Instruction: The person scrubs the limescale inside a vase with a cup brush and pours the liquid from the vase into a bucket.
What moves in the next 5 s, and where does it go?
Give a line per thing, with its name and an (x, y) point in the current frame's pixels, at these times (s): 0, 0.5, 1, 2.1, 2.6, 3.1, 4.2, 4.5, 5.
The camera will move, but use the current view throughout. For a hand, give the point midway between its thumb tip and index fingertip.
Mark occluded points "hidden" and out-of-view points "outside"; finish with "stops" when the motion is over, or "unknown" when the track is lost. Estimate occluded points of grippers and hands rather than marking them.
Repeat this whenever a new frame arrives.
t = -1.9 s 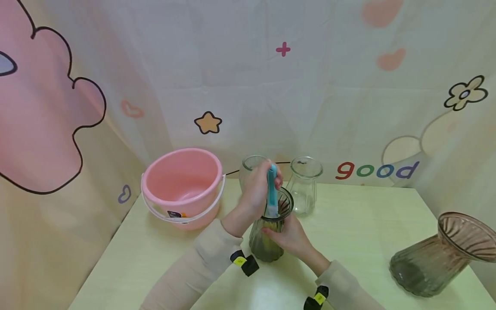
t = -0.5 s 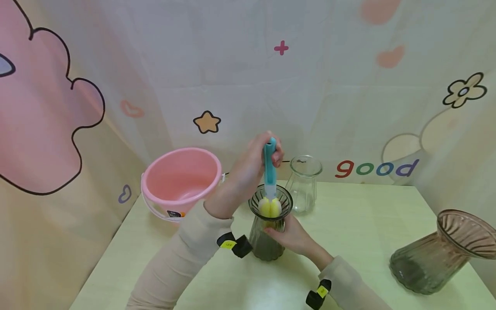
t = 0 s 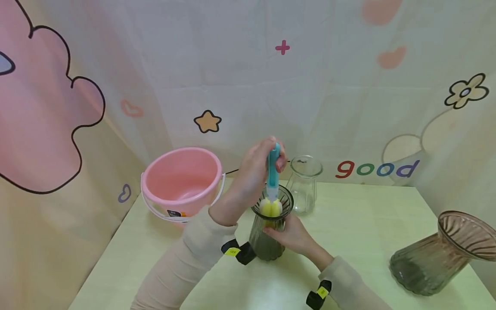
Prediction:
cup brush with teal handle and yellow sponge: (272, 189) (272, 190) (274, 214) (272, 189) (276, 212) (275, 214) (271, 187) (272, 193) (274, 213)
left hand: (278, 152) (277, 152) (279, 172) (276, 147) (282, 171) (283, 178) (277, 144) (278, 152) (282, 173)

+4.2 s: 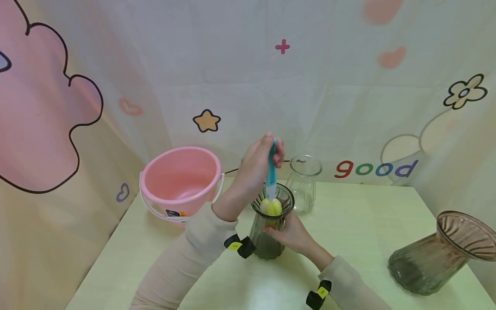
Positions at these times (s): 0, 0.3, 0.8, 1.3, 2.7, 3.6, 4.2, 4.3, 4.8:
cup brush with teal handle and yellow sponge: (270, 187) (272, 193) (273, 212) (274, 213) (275, 206) (272, 214) (269, 194) (270, 195) (273, 207)
left hand: (277, 144) (278, 152) (282, 172) (282, 174) (283, 163) (279, 174) (275, 152) (275, 152) (281, 165)

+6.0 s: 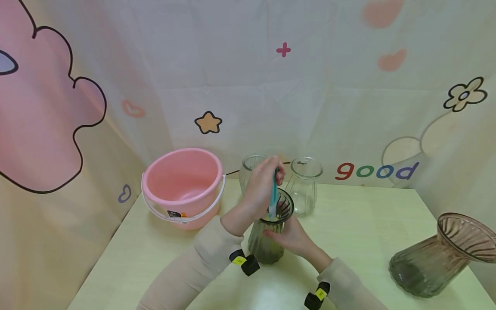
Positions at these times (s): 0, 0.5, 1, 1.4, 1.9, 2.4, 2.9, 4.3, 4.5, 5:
cup brush with teal handle and yellow sponge: (273, 208) (270, 191) (273, 203) (273, 218) (272, 215) (268, 195) (269, 194) (273, 210) (269, 196) (270, 183)
left hand: (280, 165) (277, 145) (282, 158) (281, 174) (278, 174) (273, 150) (277, 150) (280, 165) (277, 150) (279, 136)

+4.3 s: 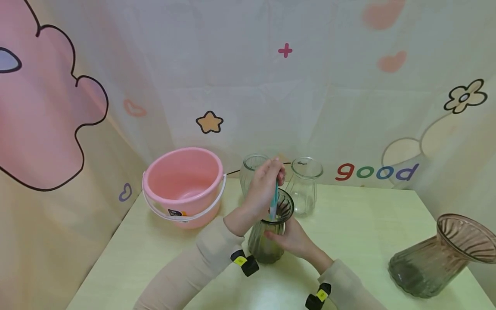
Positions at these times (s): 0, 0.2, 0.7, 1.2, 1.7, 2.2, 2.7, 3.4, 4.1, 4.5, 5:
cup brush with teal handle and yellow sponge: (274, 209) (270, 195) (271, 183) (257, 141) (228, 152) (219, 207) (219, 231) (209, 239) (207, 242) stops
left hand: (281, 165) (279, 150) (281, 136) (255, 75) (241, 87) (250, 154) (258, 189) (254, 209) (247, 215) (248, 210) (248, 205)

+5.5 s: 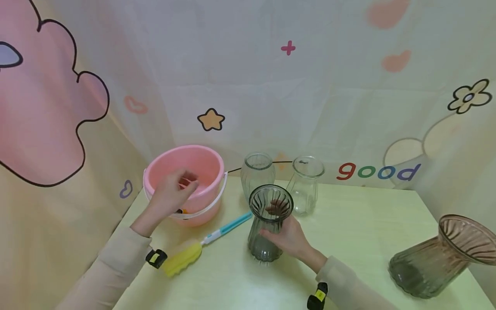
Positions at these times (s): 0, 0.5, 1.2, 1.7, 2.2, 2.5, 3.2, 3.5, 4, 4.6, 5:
dark gray ribbed glass vase: (268, 225) (265, 202) (256, 154) (242, 141) (239, 134) (238, 135) (249, 136) (254, 138) (255, 165) (263, 213) (280, 217)
left hand: (203, 180) (166, 170) (157, 174) (158, 175) (158, 175) (158, 175) (158, 175) (165, 160) (241, 175) (264, 211) (279, 214)
right hand: (266, 213) (260, 191) (239, 156) (222, 149) (223, 148) (223, 151) (228, 142) (235, 140) (248, 155) (258, 202) (276, 206)

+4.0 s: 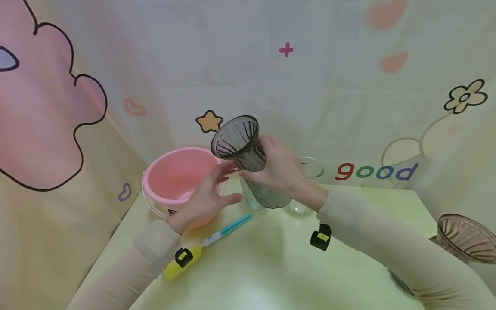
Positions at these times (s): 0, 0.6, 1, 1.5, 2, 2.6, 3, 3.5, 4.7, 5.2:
dark gray ribbed glass vase: (254, 166) (262, 214) (280, 218) (318, 214) (344, 204) (358, 190) stops
brown-to-green ribbed glass vase: (451, 244) (451, 244) (451, 244) (451, 244) (451, 244) (451, 244) (451, 244) (451, 244) (451, 244) (436, 253)
left hand: (241, 177) (264, 212) (279, 215) (313, 210) (327, 203) (321, 210) (318, 212) (315, 214) (334, 233) (339, 237)
right hand: (248, 157) (258, 204) (276, 208) (314, 204) (341, 190) (356, 177) (357, 176) (364, 190) (439, 245) (430, 238)

